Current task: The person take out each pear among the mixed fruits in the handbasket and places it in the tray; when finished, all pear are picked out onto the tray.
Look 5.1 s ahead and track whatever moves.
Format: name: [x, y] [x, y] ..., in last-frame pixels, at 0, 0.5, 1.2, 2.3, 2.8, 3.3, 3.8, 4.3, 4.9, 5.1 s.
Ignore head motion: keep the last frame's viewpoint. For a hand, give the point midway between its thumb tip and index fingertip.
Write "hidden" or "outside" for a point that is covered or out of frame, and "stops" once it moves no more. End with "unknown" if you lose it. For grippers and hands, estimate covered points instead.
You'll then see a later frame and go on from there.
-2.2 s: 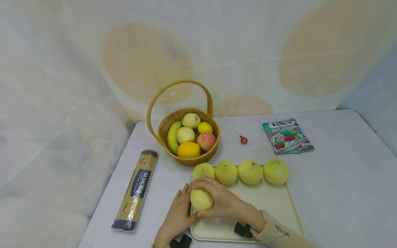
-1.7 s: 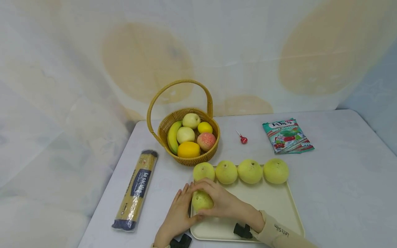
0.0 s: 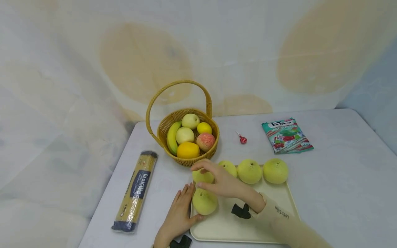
right hand: [194, 177] [195, 158] [197, 138] [192, 128] [191, 123] [188, 119] [186, 120] [184, 119] [182, 123] [182, 124]

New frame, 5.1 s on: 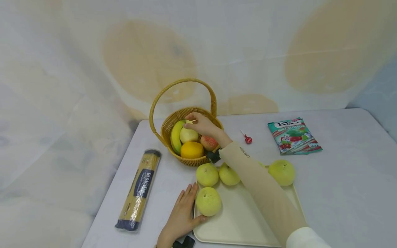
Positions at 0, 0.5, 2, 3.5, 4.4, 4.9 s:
right hand: [186, 123] [185, 124] [185, 127] [181, 131] [182, 132] [179, 127]

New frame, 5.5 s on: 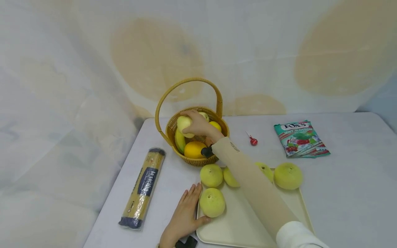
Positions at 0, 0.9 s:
pale yellow pear: [187, 127] [193, 120]
right hand: [183, 122] [190, 115]

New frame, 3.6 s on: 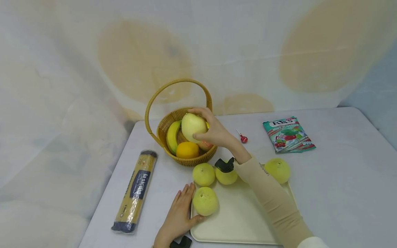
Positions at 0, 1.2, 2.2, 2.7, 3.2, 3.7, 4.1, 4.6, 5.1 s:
pale yellow pear: [194, 128] [214, 142] [229, 168] [233, 182] [233, 198] [230, 199] stops
right hand: [192, 124] [215, 137] [230, 165] [234, 180] [232, 195] [230, 199] [230, 203] [231, 202] [230, 189]

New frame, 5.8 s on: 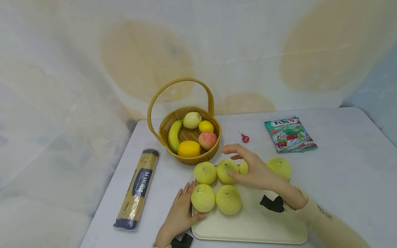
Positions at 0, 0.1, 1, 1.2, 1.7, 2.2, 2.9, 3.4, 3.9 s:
right hand: [226, 162] [225, 159] [213, 132] [211, 127] [205, 117] [200, 116] [196, 117] [195, 112] [192, 109]

